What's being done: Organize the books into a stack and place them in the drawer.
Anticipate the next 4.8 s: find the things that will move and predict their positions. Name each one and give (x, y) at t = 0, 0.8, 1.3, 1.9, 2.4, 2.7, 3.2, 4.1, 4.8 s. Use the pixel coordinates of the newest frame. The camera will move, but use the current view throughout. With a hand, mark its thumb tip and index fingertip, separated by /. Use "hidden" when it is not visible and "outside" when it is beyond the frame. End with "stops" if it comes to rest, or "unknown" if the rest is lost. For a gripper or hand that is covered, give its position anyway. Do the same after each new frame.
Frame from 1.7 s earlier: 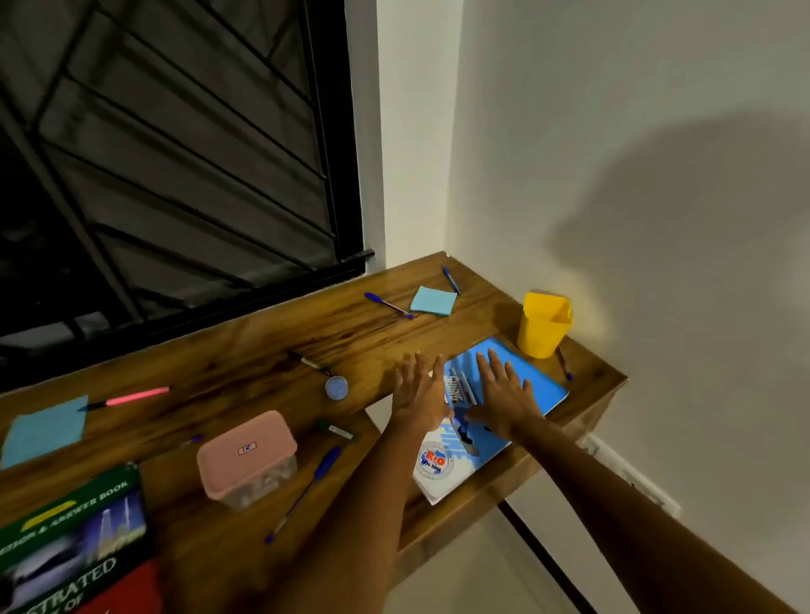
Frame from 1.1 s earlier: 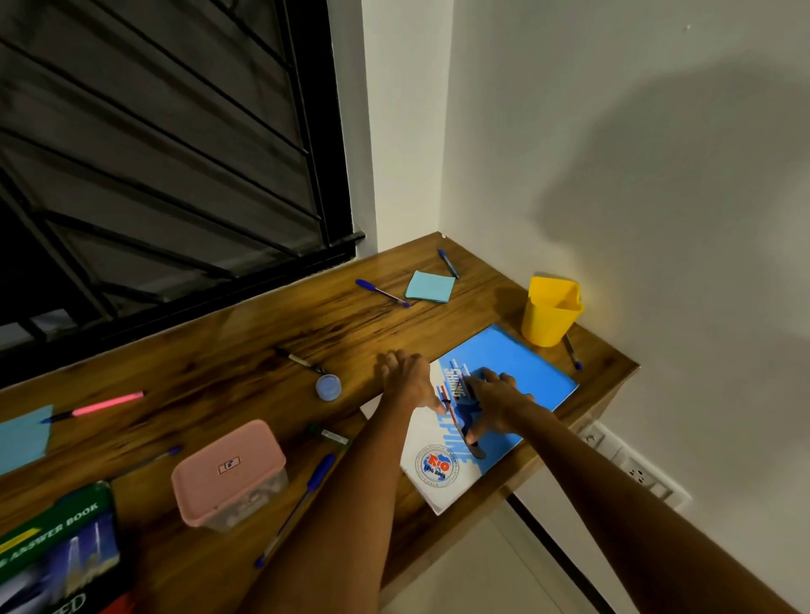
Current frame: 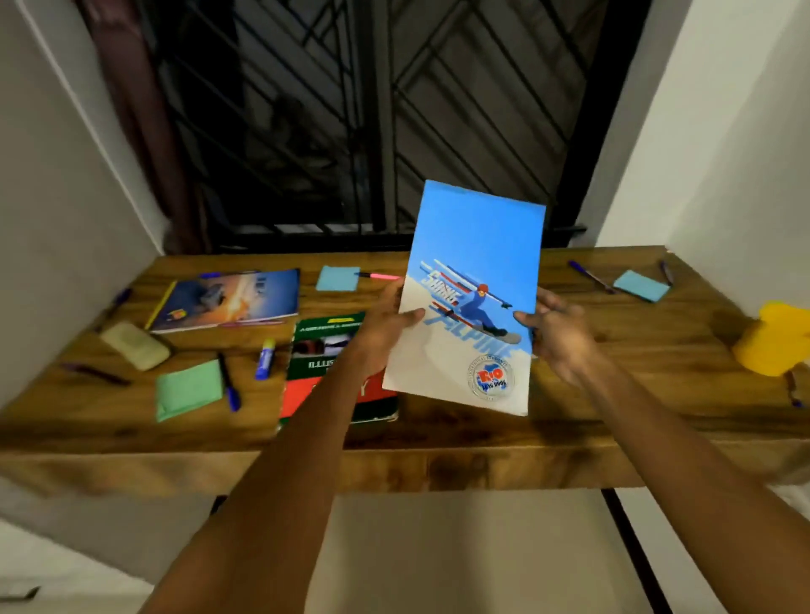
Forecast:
blue and white skiing notebook: (471, 299) (158, 286) (181, 282) (186, 277) (167, 252) (133, 209) (180, 202) hidden (208, 98)
The Quiet Ride notebook: (228, 299) (228, 299) (228, 299) (256, 293) (229, 262) (209, 187) (226, 184) (210, 230) (219, 201)
left hand: (425, 318)/(418, 291) (120, 308)/(120, 283) (149, 302)/(150, 280) (151, 293)/(154, 275) (132, 272)/(133, 252) (100, 243)/(95, 220) (174, 234)/(176, 217) (201, 242)/(204, 226) (229, 225)/(221, 208)
right hand: (514, 316)/(514, 292) (251, 287)/(278, 277) (261, 304)/(279, 265) (268, 296)/(280, 266) (250, 246)/(251, 236) (241, 134)/(230, 124) (229, 85)/(216, 66) (227, 139)/(248, 111) (269, 215)/(281, 198)

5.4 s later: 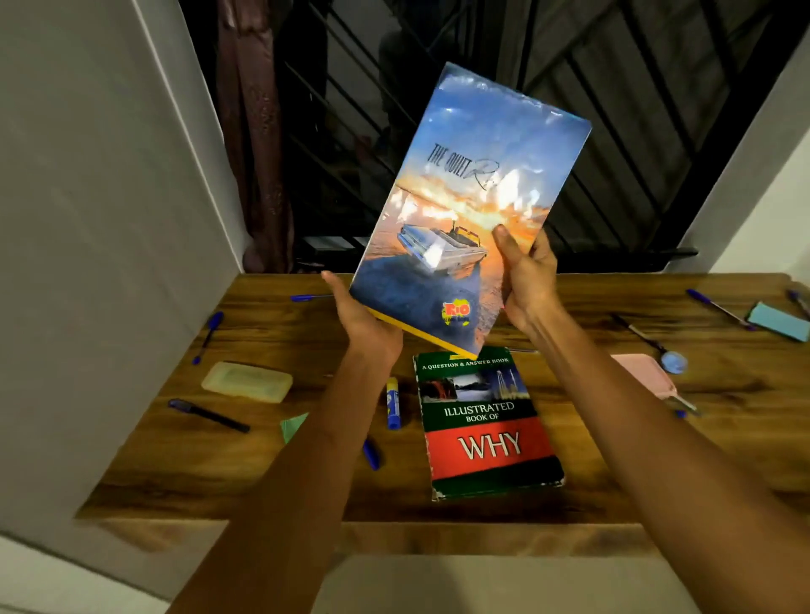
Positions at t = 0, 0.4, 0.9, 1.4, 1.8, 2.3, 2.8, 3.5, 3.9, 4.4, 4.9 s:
blue and white skiing notebook: (412, 110) (410, 101) (328, 222) (333, 242) (336, 245) (338, 235) (397, 217) (504, 185) (765, 198) outside hidden
The Quiet Ride notebook: (466, 213) (474, 193) (410, 270) (410, 292) (415, 298) (407, 299) (428, 194) (587, 184) outside outside outside
green and red Book of WHY: (482, 420) (482, 420) (482, 420) (482, 423) (484, 414) (555, 255) (477, 292) (583, 321) outside outside outside
left hand: (334, 269)/(390, 258) (339, 225)/(372, 234) (383, 294)/(373, 278) (383, 314)/(371, 296) (388, 314)/(374, 297) (383, 309)/(374, 296) (406, 280)/(416, 280) (549, 316)/(533, 293) (790, 355)/(770, 326) outside outside
right hand: (491, 235)/(504, 222) (482, 240)/(496, 219) (484, 370)/(500, 380) (475, 434)/(527, 405) (491, 384)/(515, 394) (605, 228)/(626, 250) (515, 271)/(532, 283) (610, 313)/(621, 310) outside outside outside

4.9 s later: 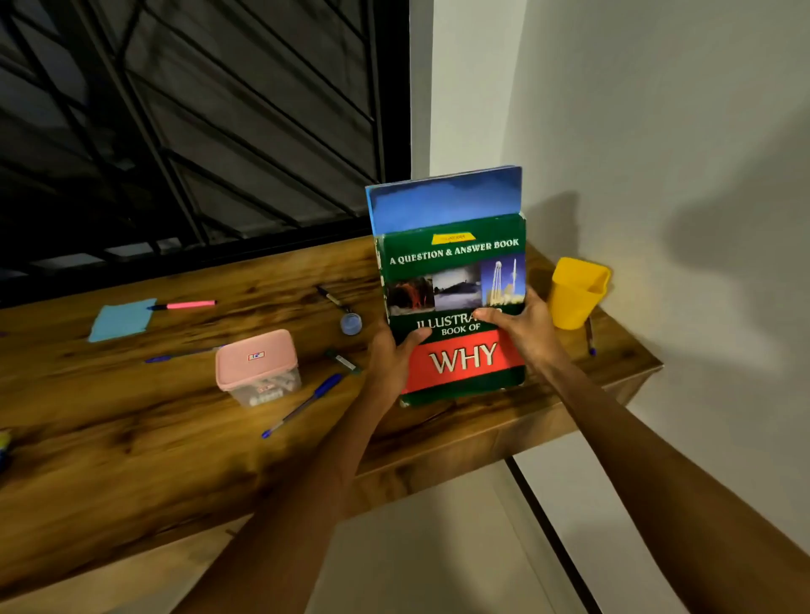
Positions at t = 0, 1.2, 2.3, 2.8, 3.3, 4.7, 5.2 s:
The Quiet Ride notebook: (447, 201) (420, 292) (416, 312) (416, 312) (416, 312) (421, 309) (427, 302)
green and red Book of WHY: (456, 314) (451, 356) (449, 370) (449, 370) (449, 370) (451, 375) (453, 365)
wooden desk drawer: (475, 441) (475, 441) (443, 429) (447, 445) (479, 511) outside outside
left hand: (426, 324)/(413, 311) (418, 366)/(401, 370) (403, 459)/(397, 426) (401, 461)/(399, 428) (423, 534)/(401, 465) (433, 416)/(417, 392) (413, 388)/(413, 392)
right hand: (476, 312)/(492, 295) (466, 333)/(479, 344) (475, 450)/(443, 456) (473, 469)/(446, 477) (507, 543)/(583, 498) (499, 393)/(503, 381) (492, 373)/(505, 376)

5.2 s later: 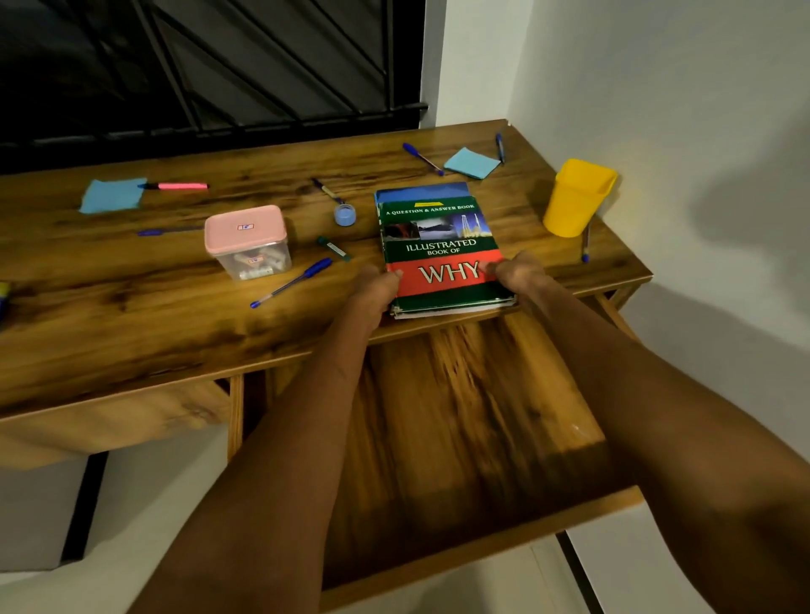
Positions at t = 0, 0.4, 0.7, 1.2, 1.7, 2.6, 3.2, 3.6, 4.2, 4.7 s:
The Quiet Ride notebook: (423, 192) (426, 202) (463, 243) (546, 336) (521, 374) (398, 376) (323, 377) hidden hidden hidden
green and red Book of WHY: (442, 252) (442, 257) (445, 285) (490, 427) (473, 462) (333, 485) (293, 508) (293, 508) (293, 508) hidden
wooden desk drawer: (481, 538) (481, 538) (481, 538) (481, 538) (481, 538) (481, 538) (481, 538) (471, 507) (454, 404) (438, 354)
left hand: (400, 270)/(400, 276) (403, 280)/(407, 275) (391, 309)/(397, 301) (408, 400)/(423, 395) (396, 441)/(404, 442) (313, 523)/(312, 501) outside/(377, 533) (348, 571)/(372, 457) (347, 422)/(331, 331) (343, 337)/(338, 313)
right hand: (480, 262)/(492, 269) (471, 274)/(484, 281) (484, 278)/(487, 294) (554, 366)/(553, 381) (554, 408)/(570, 427) (400, 465)/(414, 442) (410, 603)/(428, 522) (415, 558)/(386, 428) (385, 413)/(383, 314) (385, 346)/(388, 298)

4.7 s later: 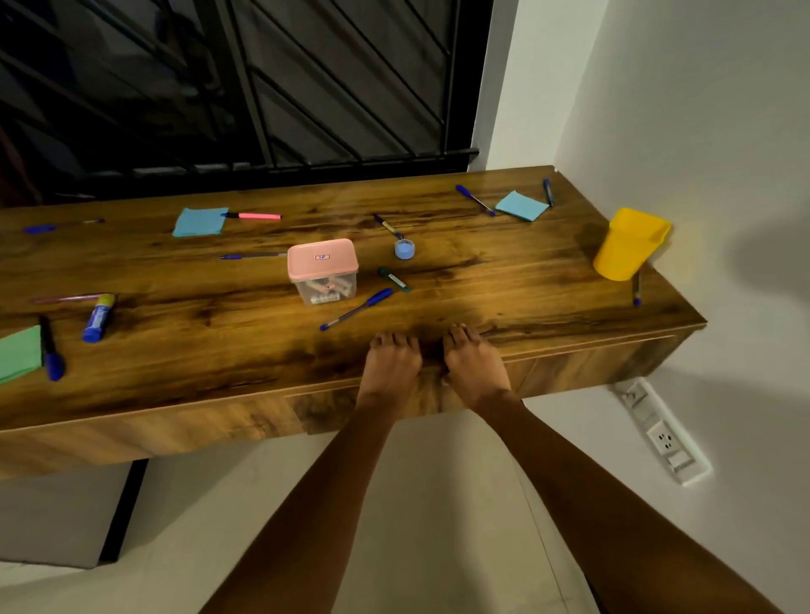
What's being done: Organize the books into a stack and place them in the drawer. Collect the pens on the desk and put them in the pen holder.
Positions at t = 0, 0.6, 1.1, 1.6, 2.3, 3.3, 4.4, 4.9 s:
wooden desk drawer: (487, 386) (503, 381) stops
yellow pen holder: (629, 244) (629, 244) (629, 244) (642, 221) (520, 193) (228, 249) (234, 257) (234, 257)
clear blue ballpoint pen: (253, 256) (253, 256) (253, 256) (253, 256) (253, 256) (253, 256) (253, 256) (281, 225)
left hand: (403, 363)/(399, 340) (416, 366)/(407, 347) (520, 297)/(494, 246) (575, 244)/(563, 188) (518, 222)/(503, 156) (222, 276)/(206, 220) (277, 251)/(281, 235) (279, 226)/(281, 227)
right hand: (441, 374)/(446, 329) (435, 370)/(447, 335) (543, 283)/(558, 246) (615, 251)/(625, 220) (522, 205)/(514, 203) (248, 227)/(246, 228) (352, 218)/(357, 210) (340, 219)/(342, 213)

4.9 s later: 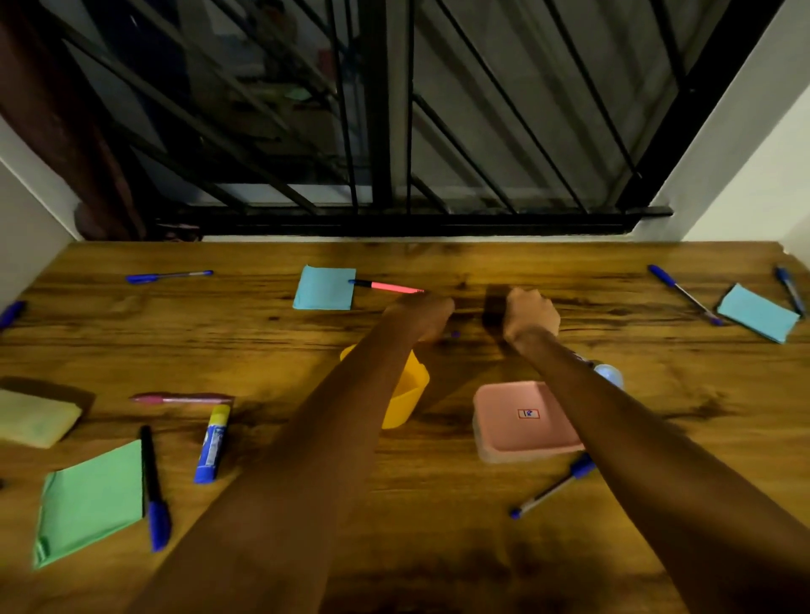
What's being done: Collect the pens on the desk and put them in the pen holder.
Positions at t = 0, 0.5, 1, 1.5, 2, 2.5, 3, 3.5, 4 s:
clear blue ballpoint pen: (451, 334) (402, 284) (365, 352) (358, 378) (350, 356) stops
black and white pen: (577, 357) (496, 292) (404, 351) (392, 368) (399, 358) stops
dark pen with blue cap: (153, 489) (153, 489) (153, 489) (153, 489) (159, 501) (164, 514) (170, 526) (192, 448) (313, 329)
translucent pink pen: (182, 399) (182, 399) (182, 399) (182, 399) (182, 399) (174, 396) (208, 332) (285, 284) (408, 271)
left hand: (440, 327)/(439, 325) (410, 263)/(415, 249) (371, 316)/(368, 297) (359, 335)/(354, 322) (185, 432)/(180, 403) (158, 448)/(152, 429) (148, 426)/(142, 399) (189, 362)/(185, 343) (271, 263)/(283, 273)
right hand: (514, 318)/(515, 307) (489, 246)/(487, 231) (402, 295)/(402, 280) (394, 331)/(397, 334) (247, 403)/(242, 393) (184, 402)/(181, 399) (203, 360)/(205, 336) (253, 311)/(275, 252) (404, 266)/(396, 268)

